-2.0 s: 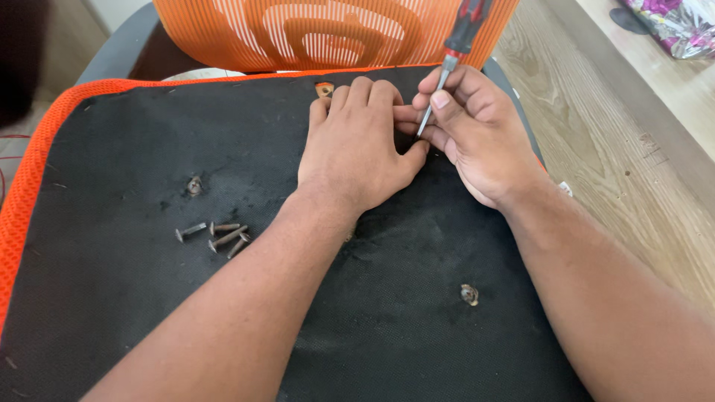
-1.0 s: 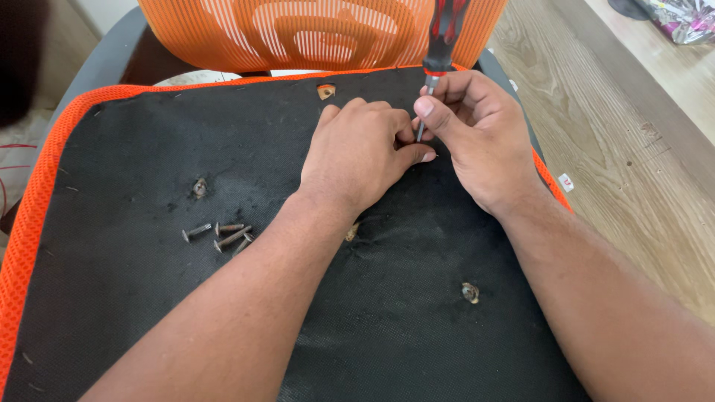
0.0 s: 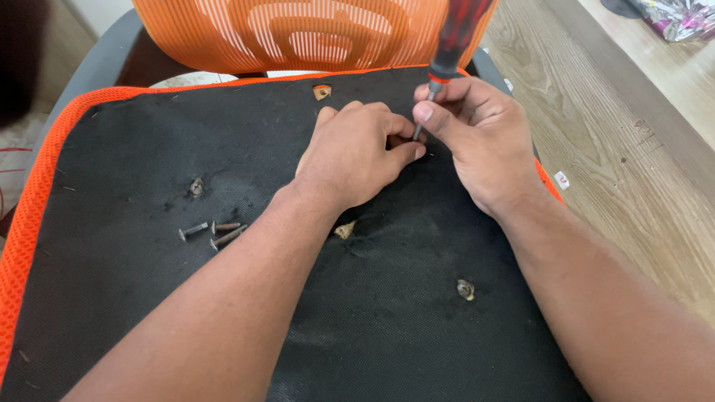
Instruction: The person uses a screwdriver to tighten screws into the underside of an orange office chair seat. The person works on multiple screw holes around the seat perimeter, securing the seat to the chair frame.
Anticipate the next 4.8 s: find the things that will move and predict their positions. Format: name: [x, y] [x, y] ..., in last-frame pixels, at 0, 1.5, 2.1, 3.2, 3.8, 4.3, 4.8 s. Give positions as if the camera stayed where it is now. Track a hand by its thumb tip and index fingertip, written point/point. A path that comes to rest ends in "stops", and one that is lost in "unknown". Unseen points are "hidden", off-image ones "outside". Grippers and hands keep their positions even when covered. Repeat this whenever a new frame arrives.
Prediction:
red and black screwdriver: [440, 74] [444, 72] [439, 70] [433, 72] [437, 73] [438, 68] [454, 79]
left hand: [430, 149]/[414, 144] [431, 134]/[427, 123] [423, 136]/[406, 125] [424, 134]/[413, 130] [433, 139]/[417, 120] [395, 129]/[409, 111] [371, 139]/[372, 115]
right hand: [425, 108]/[427, 97] [421, 104]/[402, 88] [416, 102]/[396, 85] [414, 106]/[396, 88] [419, 106]/[399, 94] [429, 102]/[411, 98] [423, 109]/[423, 101]

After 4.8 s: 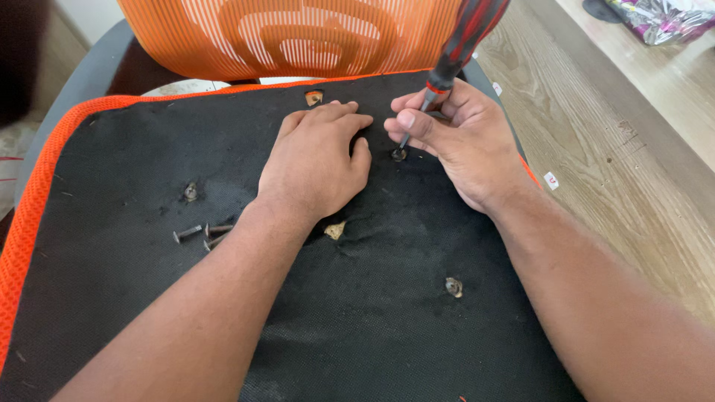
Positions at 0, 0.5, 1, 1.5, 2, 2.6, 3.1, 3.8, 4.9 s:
red and black screwdriver: [439, 82] [422, 79] [403, 80] [401, 84] [405, 74] [410, 76] [431, 71] [433, 71] [459, 56]
dark metal screw: [399, 155] [397, 156] [397, 155] [396, 156] [394, 156] [281, 168] stops
left hand: [361, 142]/[361, 118] [361, 140]/[363, 119] [358, 140]/[362, 120] [359, 142]/[363, 120] [358, 142]/[363, 119] [359, 140]/[366, 116] [391, 168]/[406, 152] [396, 158]/[389, 147] [357, 172]/[337, 137]
right hand: [410, 111]/[410, 103] [406, 109]/[390, 103] [406, 109]/[392, 111] [395, 117]/[393, 111] [397, 116]/[397, 112] [410, 104]/[399, 104] [424, 96]/[408, 98] [424, 102]/[416, 101] [443, 83]/[434, 83]

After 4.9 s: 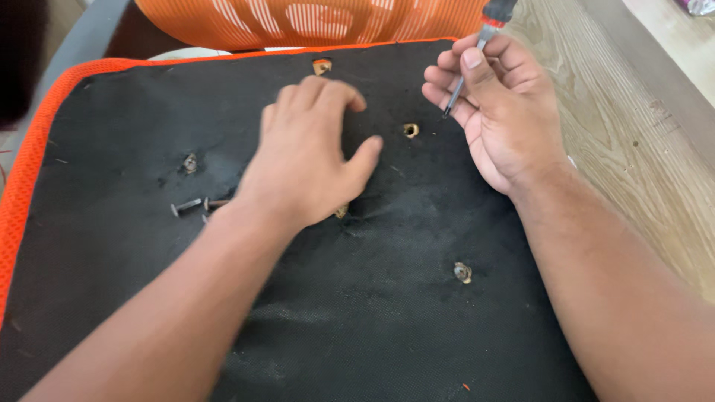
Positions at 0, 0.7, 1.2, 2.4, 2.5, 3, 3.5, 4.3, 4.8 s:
red and black screwdriver: [494, 19] [510, 27] [504, 22] [459, 47] [464, 46] [458, 46] [453, 42] [445, 39] [459, 41]
dark metal screw: hidden [411, 110] hidden [420, 131] stops
left hand: [373, 146]/[354, 107] [421, 94]/[408, 87] [431, 136]/[415, 127] [406, 135]/[400, 127] [405, 134]/[401, 130] [401, 131]/[395, 126] [391, 125]/[384, 114] stops
right hand: [474, 50]/[463, 51] [477, 51]/[467, 48] [473, 52]/[462, 52] [433, 84]/[438, 78] [434, 83]/[439, 76] [411, 85]/[423, 84] [423, 83]/[427, 74] [415, 90]/[430, 77] [431, 82]/[438, 71]

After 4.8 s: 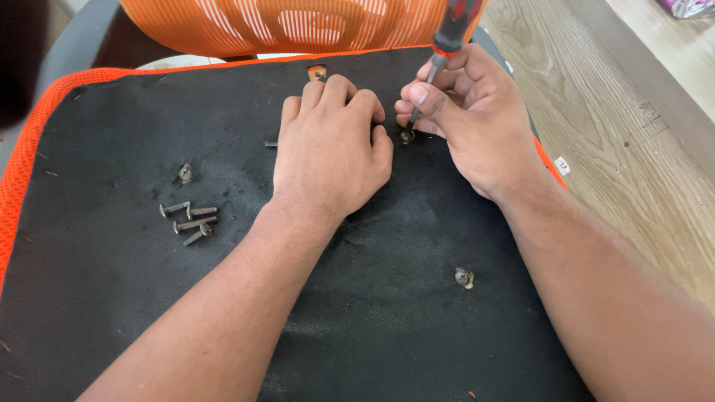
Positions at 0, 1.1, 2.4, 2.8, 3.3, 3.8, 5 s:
left hand: [378, 131]/[373, 123] [407, 144]/[394, 125] [403, 141]/[395, 134] [400, 140]/[393, 135] [397, 139]/[390, 132] stops
right hand: [418, 88]/[426, 77] [414, 89]/[427, 78] [419, 96]/[410, 80] [420, 91]/[411, 72] [430, 97]/[419, 69] [426, 99]/[411, 86] [421, 97]/[409, 75]

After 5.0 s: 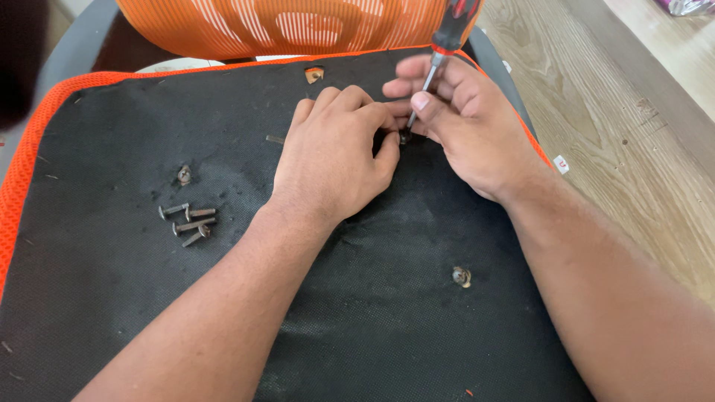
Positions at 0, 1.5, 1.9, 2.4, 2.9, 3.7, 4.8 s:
red and black screwdriver: [444, 46] [442, 47] [427, 49] [432, 42] [427, 47] [446, 48] [437, 52]
left hand: [393, 135]/[390, 128] [396, 140]/[393, 132] [395, 139]/[392, 131] [395, 137]/[394, 131] [393, 139]/[390, 132] [319, 118]/[303, 83] [317, 121]/[305, 85]
right hand: [419, 97]/[407, 75] [413, 92]/[415, 77] [400, 100]/[413, 90] [404, 87]/[411, 74] [402, 99]/[416, 85] [414, 98]/[416, 89] [424, 107]/[415, 95]

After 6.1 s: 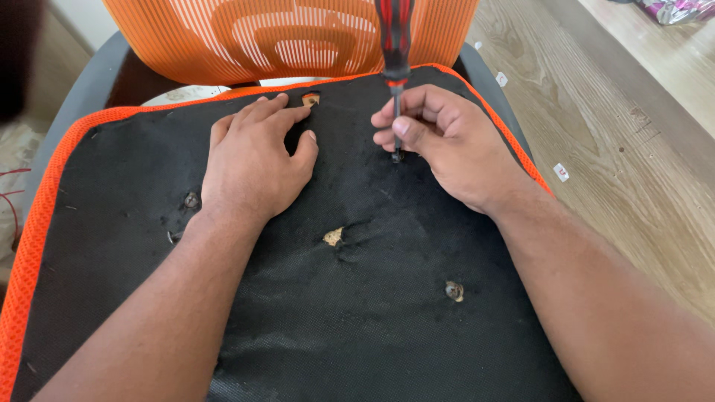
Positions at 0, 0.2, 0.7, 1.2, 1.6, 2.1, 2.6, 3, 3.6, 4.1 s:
red and black screwdriver: [397, 76] [400, 75] [423, 70] [422, 74] [408, 68] [435, 77] [433, 79] [433, 78] [418, 80] [428, 74]
left hand: [310, 135]/[302, 108] [309, 135]/[301, 109] [311, 136]/[303, 107] [310, 137]/[301, 110] [310, 135]/[302, 109] [308, 136]/[301, 110] [326, 149]/[327, 127] [385, 175]/[388, 147] [379, 174]/[384, 149] [378, 173]/[386, 149]
right hand: [396, 120]/[386, 118] [394, 121]/[392, 117] [395, 121]/[395, 109] [399, 117]/[389, 103] [402, 114]/[392, 106] [402, 119]/[403, 106] [401, 114]/[404, 104] [405, 111]/[406, 101] [391, 119]/[398, 110] [396, 115]/[396, 100]

